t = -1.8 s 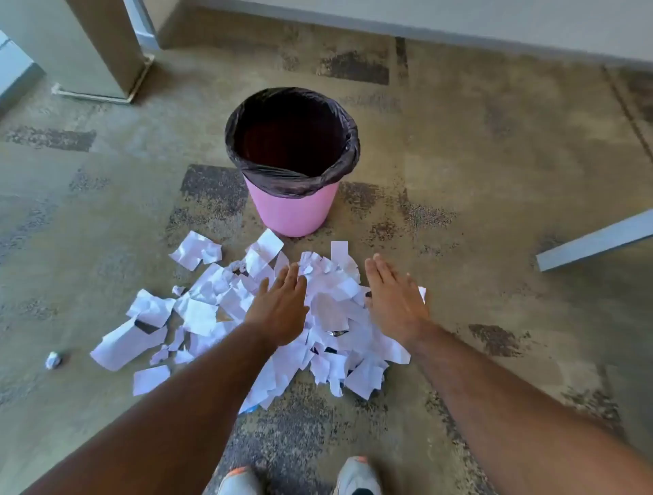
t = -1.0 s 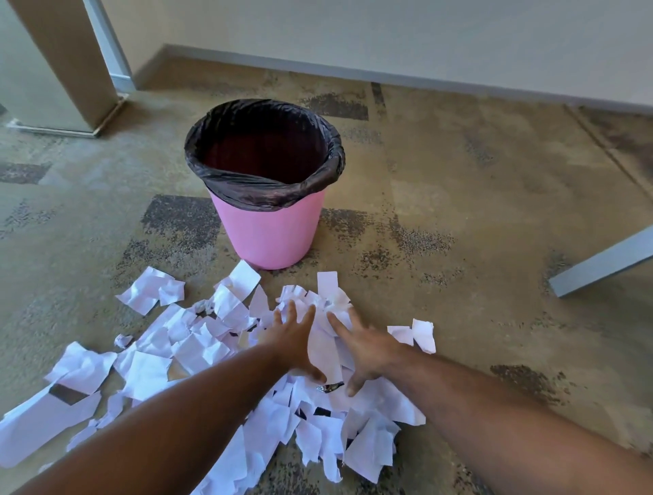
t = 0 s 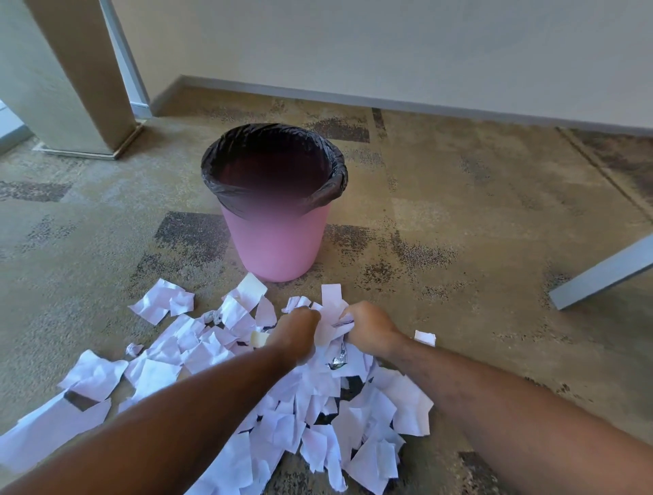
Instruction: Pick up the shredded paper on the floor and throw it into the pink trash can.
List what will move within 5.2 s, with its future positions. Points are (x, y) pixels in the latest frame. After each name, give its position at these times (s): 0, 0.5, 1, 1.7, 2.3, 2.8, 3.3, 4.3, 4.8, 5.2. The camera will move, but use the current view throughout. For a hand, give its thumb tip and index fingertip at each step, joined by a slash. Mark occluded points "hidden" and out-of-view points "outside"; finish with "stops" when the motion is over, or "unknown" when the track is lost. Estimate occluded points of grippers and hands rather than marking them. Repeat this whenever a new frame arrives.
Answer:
bunch of white paper scraps with foil: (333, 335) (332, 248) (276, 109) hidden hidden hidden hidden hidden hidden hidden
small bunch of white paper scraps: (322, 314) (322, 314) (322, 314) (322, 314) (322, 314) (320, 321) (322, 341) (323, 272) (292, 138) (285, 177)
left hand: (303, 336)/(312, 327) (291, 241)/(303, 225) (247, 139)/(253, 119) (262, 181)/(270, 126) (311, 306)/(316, 287) (317, 360)/(314, 288) (320, 363)/(314, 321) (315, 267)/(314, 264) (273, 146)/(279, 137) (291, 177)/(272, 132)
right hand: (355, 335)/(337, 331) (357, 239)/(342, 245) (318, 113)/(302, 103) (304, 173)/(306, 133) (353, 301)/(342, 271) (325, 352)/(322, 286) (321, 352)/(323, 319) (340, 269)/(332, 277) (309, 136)/(305, 142) (296, 176)/(294, 147)

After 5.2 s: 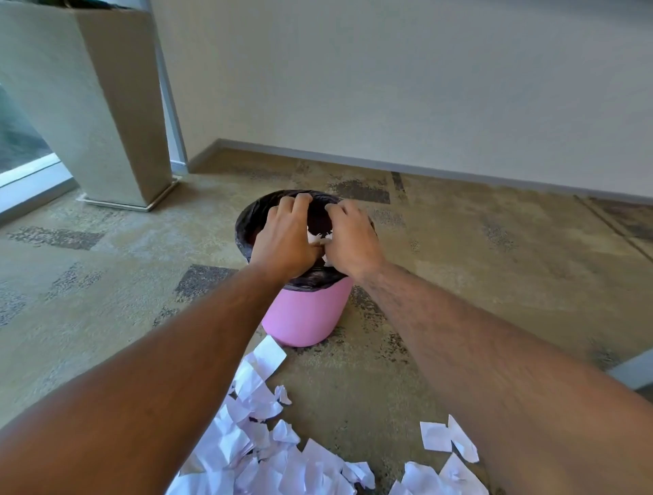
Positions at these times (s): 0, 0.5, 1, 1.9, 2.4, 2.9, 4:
pair of white paper scraps: (449, 437) (449, 437) (449, 437) (449, 437) (464, 494) outside (430, 479)
bunch of large white paper scraps: (441, 478) (441, 478) (441, 478) (441, 478) outside outside (390, 462)
left hand: (324, 243)/(308, 199) (333, 251)/(328, 210) (416, 426)/(412, 382) outside outside (391, 452)/(405, 458) (371, 408)/(384, 409)
right hand: (328, 241)/(328, 213) (329, 233)/(346, 220) (421, 416)/(423, 377) outside/(431, 436) outside/(465, 486) outside/(465, 493) (432, 466)/(438, 458)

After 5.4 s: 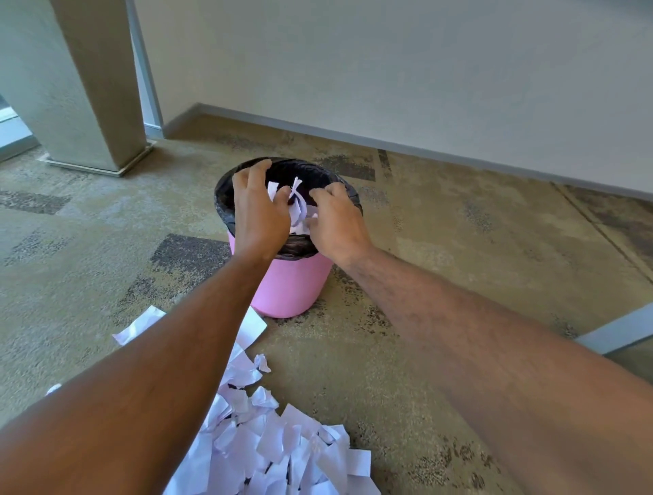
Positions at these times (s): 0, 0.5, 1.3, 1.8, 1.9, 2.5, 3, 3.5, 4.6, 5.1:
bunch of white paper shreds: (316, 454) (316, 454) outside (316, 474) (315, 466) (327, 418) (325, 255) (295, 189) hidden hidden
left hand: (283, 186)/(268, 160) (305, 226)/(317, 201) outside/(327, 423) (293, 451)/(313, 430) (300, 435)/(317, 423) (309, 388)/(320, 382) (318, 250)/(326, 237) (287, 192)/(288, 168) (257, 271)/(275, 250) (232, 433)/(241, 344)
right hand: (309, 217)/(312, 201) (335, 238)/(329, 232) outside/(316, 437) (338, 476)/(312, 431) (337, 465)/(313, 435) (336, 401)/(329, 407) (338, 254)/(332, 260) (309, 190)/(303, 186) (313, 287)/(312, 281) outside/(263, 391)

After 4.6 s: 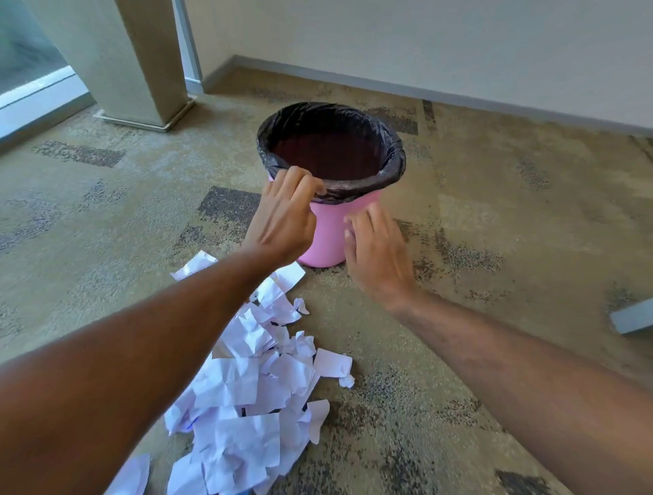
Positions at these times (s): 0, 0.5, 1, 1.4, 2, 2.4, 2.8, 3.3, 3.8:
bunch of crumpled white paper scraps: (267, 332) (267, 332) (289, 329) (301, 324) (322, 240) (340, 121) (350, 99) hidden hidden
left hand: (300, 212)/(317, 192) (276, 360)/(283, 287) (273, 349)/(287, 314) (270, 327)/(281, 331) (294, 244)/(302, 240) (314, 146)/(315, 138) (332, 120)/(335, 93) (318, 134)/(317, 114) (266, 252)/(265, 236)
right hand: (353, 230)/(352, 225) (304, 413)/(303, 328) (303, 366)/(294, 330) (316, 350)/(297, 339) (345, 250)/(327, 247) (368, 148)/(350, 139) (360, 155)/(346, 107) (369, 168)/(369, 145) (316, 292)/(315, 279)

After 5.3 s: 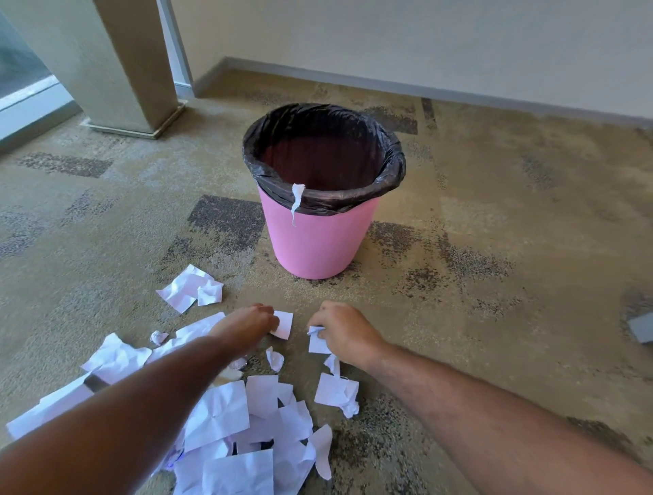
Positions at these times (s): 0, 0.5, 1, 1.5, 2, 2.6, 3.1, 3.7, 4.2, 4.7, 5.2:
few white paper scraps: (304, 332) (325, 251) (326, 155) (329, 182) hidden hidden hidden hidden hidden hidden hidden
bunch of wide white paper pieces: (247, 439) (247, 439) (247, 439) (247, 439) (247, 439) (247, 439) (197, 465) (226, 363) (299, 157) (344, 153) (319, 183)
left hand: (265, 329)/(274, 330) (295, 254)/(301, 250) (298, 149)/(303, 144) (323, 150)/(325, 97) (283, 213)/(286, 168) outside/(210, 417) outside/(221, 434) (203, 378)/(227, 356) (253, 185)/(277, 166) (326, 153)/(342, 110) (329, 155)/(330, 85)
right hand: (327, 331)/(314, 329) (333, 255)/(329, 243) (354, 155)/(345, 137) (334, 148)/(343, 105) (303, 207)/(298, 195) outside/(222, 415) (260, 468)/(231, 424) (277, 363)/(247, 340) (331, 175)/(307, 147) (375, 148)/(363, 145) (363, 152)/(368, 101)

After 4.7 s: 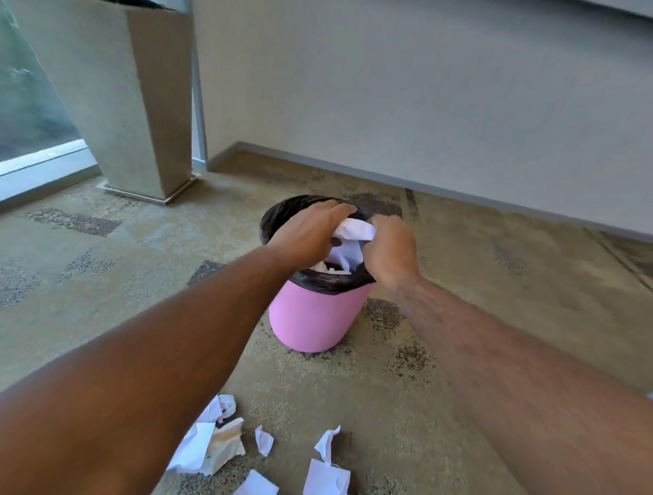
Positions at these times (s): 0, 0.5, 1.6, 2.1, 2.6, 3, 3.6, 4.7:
bunch of wide white paper pieces: (349, 241) (324, 262) (324, 262) (324, 262) (324, 262) (324, 262) (324, 262) hidden
bunch of white and brown paper scraps: (209, 442) (209, 442) (209, 442) (194, 443) (204, 431) (246, 295) (344, 224) hidden
left hand: (335, 241)/(350, 208) (338, 243)/(344, 190) (178, 488)/(192, 387) (172, 453)/(195, 436) (194, 429)/(207, 412) (249, 307)/(249, 281) (337, 246)/(340, 184) outside/(280, 432)
right hand: (377, 241)/(368, 239) (367, 243)/(372, 203) (220, 464)/(215, 397) (232, 453)/(216, 429) (232, 420)/(223, 400) (280, 290)/(274, 273) (364, 241)/(363, 210) outside/(282, 467)

